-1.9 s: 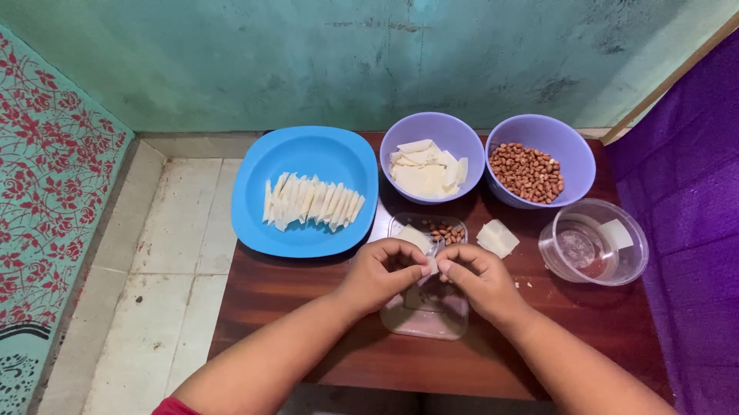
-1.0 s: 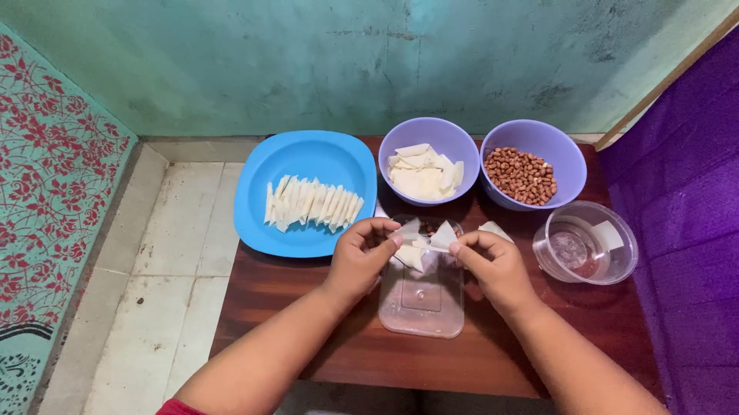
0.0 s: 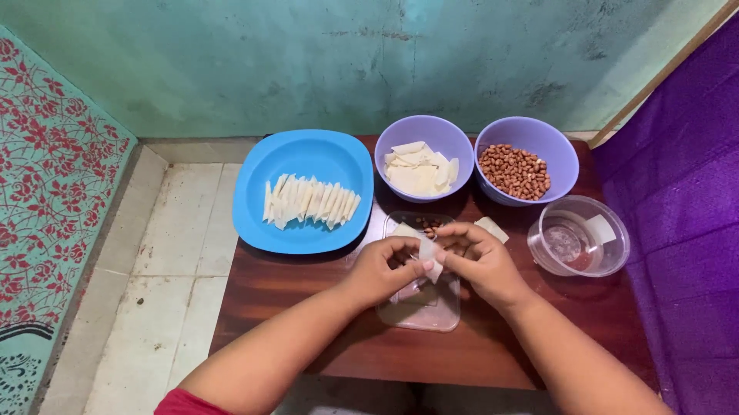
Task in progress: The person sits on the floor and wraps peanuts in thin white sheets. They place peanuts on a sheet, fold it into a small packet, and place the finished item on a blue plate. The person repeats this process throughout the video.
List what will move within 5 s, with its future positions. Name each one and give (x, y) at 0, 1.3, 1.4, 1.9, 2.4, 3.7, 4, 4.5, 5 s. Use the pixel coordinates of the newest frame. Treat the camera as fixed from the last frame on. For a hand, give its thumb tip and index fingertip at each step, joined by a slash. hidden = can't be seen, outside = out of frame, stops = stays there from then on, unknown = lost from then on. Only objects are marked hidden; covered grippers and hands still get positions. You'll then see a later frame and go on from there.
thin white wrapper sheet: (431, 258) (402, 236) (403, 236) (404, 237) (405, 235) (408, 239) (410, 240) (413, 245) (416, 248)
small handful of peanuts: (428, 225) hidden hidden (439, 251) hidden (439, 261) (437, 260) (435, 259) hidden
left hand: (428, 268)/(423, 252) (407, 242)/(407, 239) (407, 244)/(407, 242) (409, 244)/(410, 241) (410, 245)/(410, 240) (410, 238)/(409, 247) (410, 239)/(408, 249) (415, 251)/(409, 257) (413, 256)/(416, 253)
right hand: (444, 258)/(442, 232) (416, 254)/(416, 230) (422, 254)/(421, 231) (462, 242)/(445, 230) (432, 251)/(426, 236) (444, 249)/(447, 246) (443, 253)/(446, 248) (442, 249)/(450, 248) (422, 262)/(420, 259)

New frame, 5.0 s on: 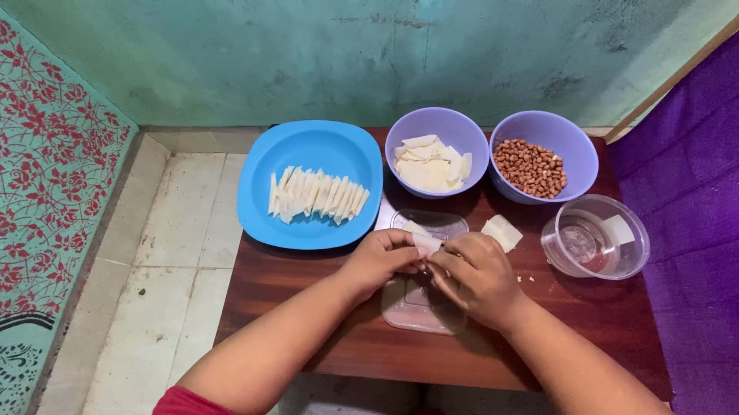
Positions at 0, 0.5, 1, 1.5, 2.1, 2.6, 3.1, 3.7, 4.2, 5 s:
left hand: (422, 253)/(425, 250) (420, 252)/(422, 249) (426, 258)/(428, 253) (423, 256)/(426, 249) (421, 258)/(424, 263) (425, 263)/(428, 266) (423, 260)/(425, 267) (428, 266)/(430, 255) (427, 262)/(425, 251) (428, 254)/(427, 247)
right hand: (433, 261)/(431, 257) (431, 262)/(429, 258) (437, 260)/(431, 254) (433, 260)/(433, 256) (437, 259)/(436, 256) (437, 257)/(444, 250) (435, 263)/(434, 255) (439, 258)/(438, 255) (439, 253)/(437, 248) (443, 246)/(437, 233)

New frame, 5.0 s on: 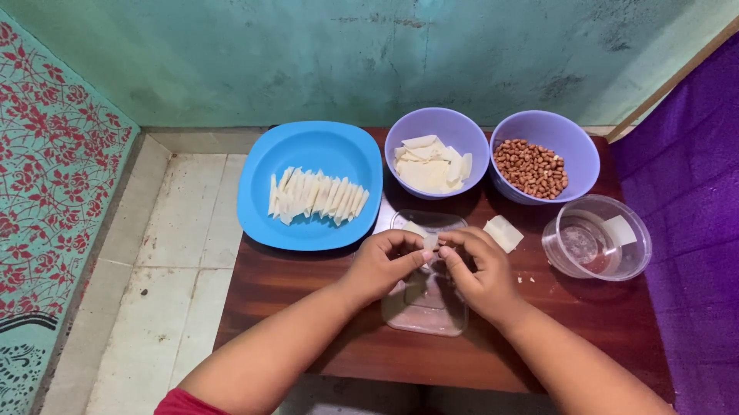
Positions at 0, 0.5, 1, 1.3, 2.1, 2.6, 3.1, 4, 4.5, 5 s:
thin white wrapper sheet: (430, 246) (427, 249) (428, 246) (429, 246) (428, 250) (427, 250) (424, 241) (346, 181) (322, 196) (309, 194)
left hand: (428, 256)/(427, 249) (431, 261)/(423, 252) (434, 259)/(428, 238) (429, 256)/(432, 243) (429, 257)/(427, 250) (428, 259)/(429, 243) (422, 246)/(424, 235) (348, 186)/(345, 183) (321, 197)/(320, 200) (319, 186)/(317, 185)
right hand: (444, 249)/(437, 235) (433, 265)/(429, 246) (433, 261)/(429, 254) (441, 258)/(435, 248) (439, 258)/(435, 248) (437, 257)/(437, 251) (433, 243)/(432, 241) (430, 243)/(430, 233) stops

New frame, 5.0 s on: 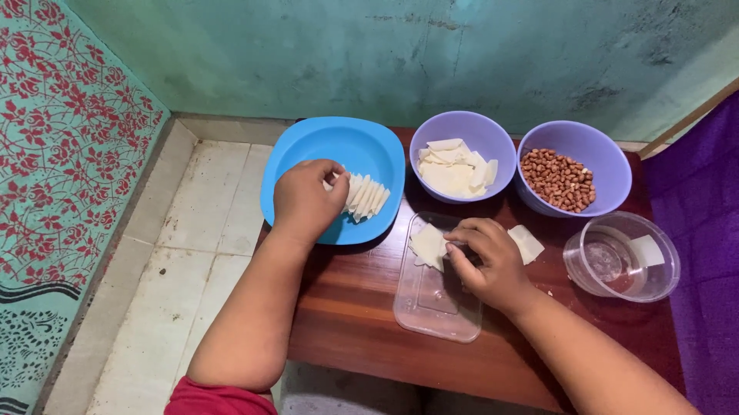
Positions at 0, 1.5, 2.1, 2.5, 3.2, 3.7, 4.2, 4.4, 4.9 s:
thin white wrapper sheet: (428, 244) (434, 252) (436, 258) (442, 252) (448, 247) (439, 260) (441, 291) (436, 281) (435, 268)
left hand: (341, 179)/(339, 178) (426, 245)/(429, 237) (432, 256)/(434, 241) (434, 250)/(438, 247) (446, 250)/(447, 258) (440, 244)/(443, 245) (442, 286)/(435, 288) (441, 276)/(432, 281) (438, 268)/(437, 268)
right hand: (450, 245)/(447, 237) (445, 252)/(447, 246) (442, 252)/(445, 248) (453, 251)/(453, 245) (459, 245)/(461, 241) (481, 238)/(469, 228) (488, 231)/(481, 222) (486, 233)/(478, 225) (471, 245)/(467, 240)

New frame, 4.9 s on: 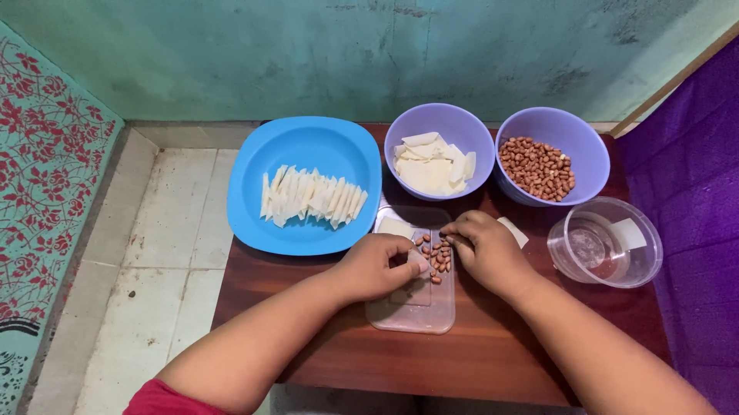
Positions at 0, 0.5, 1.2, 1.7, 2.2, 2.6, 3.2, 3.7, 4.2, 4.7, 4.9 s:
thin white wrapper sheet: (418, 264) (420, 260) (417, 243) (413, 235) (420, 236) stops
left hand: (418, 269)/(417, 268) (423, 266)/(424, 265) (415, 232)/(416, 234) (421, 250)/(417, 250) (423, 253)/(420, 248) (420, 244)/(420, 241) (421, 255)/(422, 241) stops
right hand: (451, 240)/(446, 235) (446, 244)/(444, 236) (440, 243)/(439, 237) (447, 241)/(450, 234) (426, 271)/(426, 264) (438, 252)/(440, 242) (433, 256)/(428, 246) (434, 254)/(428, 245) (436, 253)/(431, 248) (432, 253)/(431, 242) (431, 257)/(430, 248)

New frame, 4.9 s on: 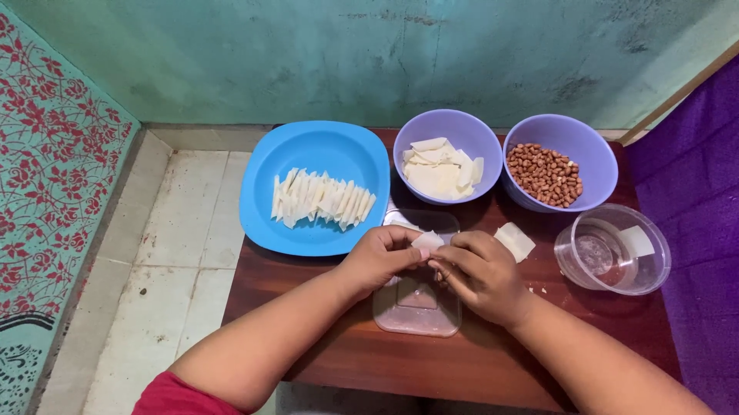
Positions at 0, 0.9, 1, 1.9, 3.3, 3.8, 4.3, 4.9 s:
right hand: (436, 259)/(436, 250) (442, 259)/(437, 252) (441, 257)/(435, 251) (443, 255)/(441, 253) (443, 252)/(436, 247) (438, 257)/(431, 235) (437, 254)/(432, 240) (438, 252)/(436, 243)

